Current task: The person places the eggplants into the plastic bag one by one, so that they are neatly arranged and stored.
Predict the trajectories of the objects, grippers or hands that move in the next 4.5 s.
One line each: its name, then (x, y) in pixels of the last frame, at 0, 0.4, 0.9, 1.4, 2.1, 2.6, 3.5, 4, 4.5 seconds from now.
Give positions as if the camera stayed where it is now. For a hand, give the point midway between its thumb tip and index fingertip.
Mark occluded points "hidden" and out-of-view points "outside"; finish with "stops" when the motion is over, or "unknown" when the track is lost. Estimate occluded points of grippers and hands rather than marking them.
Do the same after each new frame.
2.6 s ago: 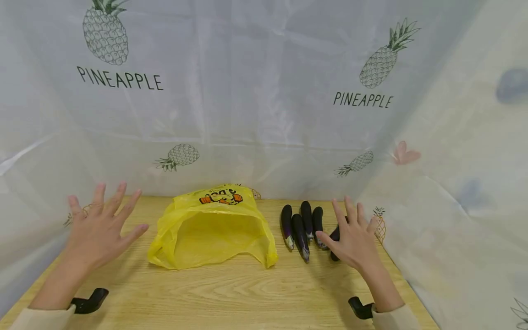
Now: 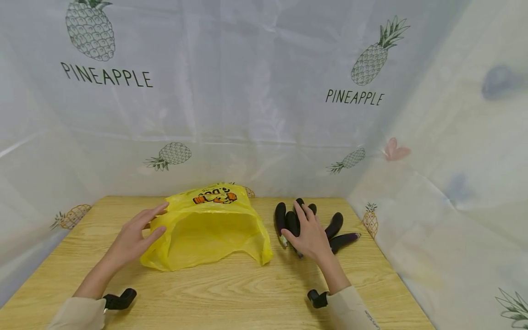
left hand: (163, 219) (166, 218) (171, 220) (172, 218) (171, 223) stops
right hand: (290, 218) (289, 219) (288, 222) (286, 224) (281, 227) (280, 232) (285, 232) stops

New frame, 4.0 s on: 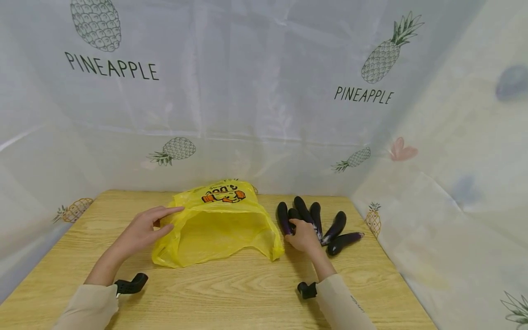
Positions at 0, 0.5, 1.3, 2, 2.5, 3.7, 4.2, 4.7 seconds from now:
dark purple eggplant: (284, 221) (282, 219) (279, 215) (260, 233) (251, 227) (254, 220) stops
left hand: (177, 220) (177, 220) (179, 218) (182, 213) (183, 214) (191, 215) (194, 217) (196, 219)
right hand: (289, 230) (290, 231) (290, 231) (271, 247) (259, 239) (263, 227) stops

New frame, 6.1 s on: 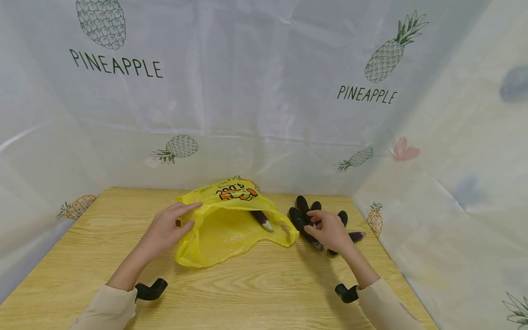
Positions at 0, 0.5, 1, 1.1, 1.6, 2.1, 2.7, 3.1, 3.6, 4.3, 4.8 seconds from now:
dark purple eggplant: (302, 227) (302, 227) (300, 226) (300, 226) (299, 227) (300, 227) (300, 219) (292, 219) (277, 229) (263, 227) (258, 222)
right hand: (308, 223) (311, 237) (310, 239) (309, 239) (308, 239) (308, 239) (311, 233) (303, 234) (289, 243) (273, 239) (264, 230)

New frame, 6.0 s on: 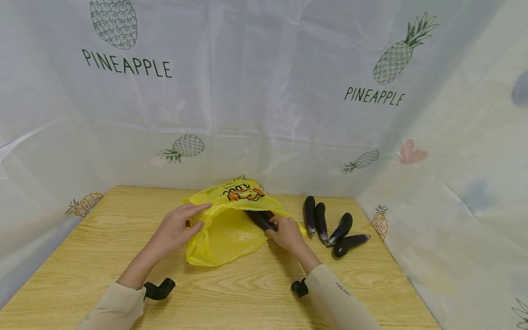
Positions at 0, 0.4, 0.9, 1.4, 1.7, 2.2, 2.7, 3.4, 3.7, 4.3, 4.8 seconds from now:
right hand: (268, 229) (267, 228) (268, 227) (269, 227) (274, 225) (300, 212) (310, 217) (308, 221) (310, 222) stops

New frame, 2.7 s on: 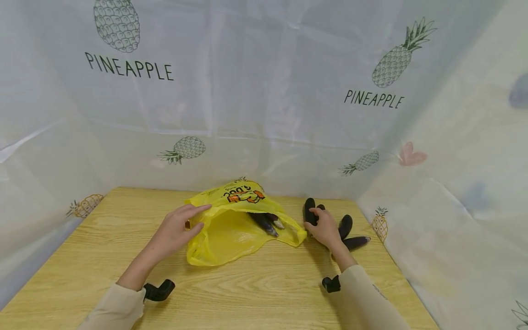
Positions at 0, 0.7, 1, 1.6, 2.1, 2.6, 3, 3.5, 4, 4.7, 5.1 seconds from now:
dark purple eggplant: (309, 215) (306, 216) (304, 216) (301, 217) (299, 218) (299, 211) (298, 209) (294, 224) (282, 234) (265, 227) (260, 224)
right hand: (310, 219) (308, 223) (310, 224) (307, 226) (308, 227) (308, 221) (307, 221) (306, 237) (293, 246) (272, 235) (268, 232)

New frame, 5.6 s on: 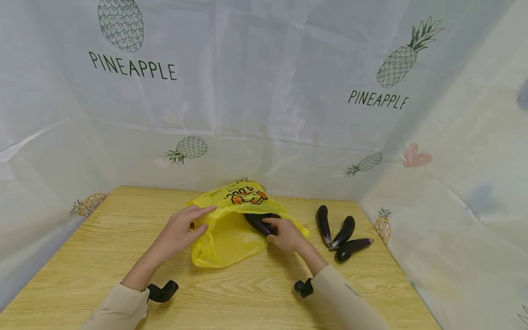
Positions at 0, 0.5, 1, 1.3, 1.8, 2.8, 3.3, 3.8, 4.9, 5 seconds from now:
right hand: (265, 231) (265, 231) (264, 231) (264, 230) (264, 229) (274, 229) (307, 220) (322, 223) (322, 228) (321, 229)

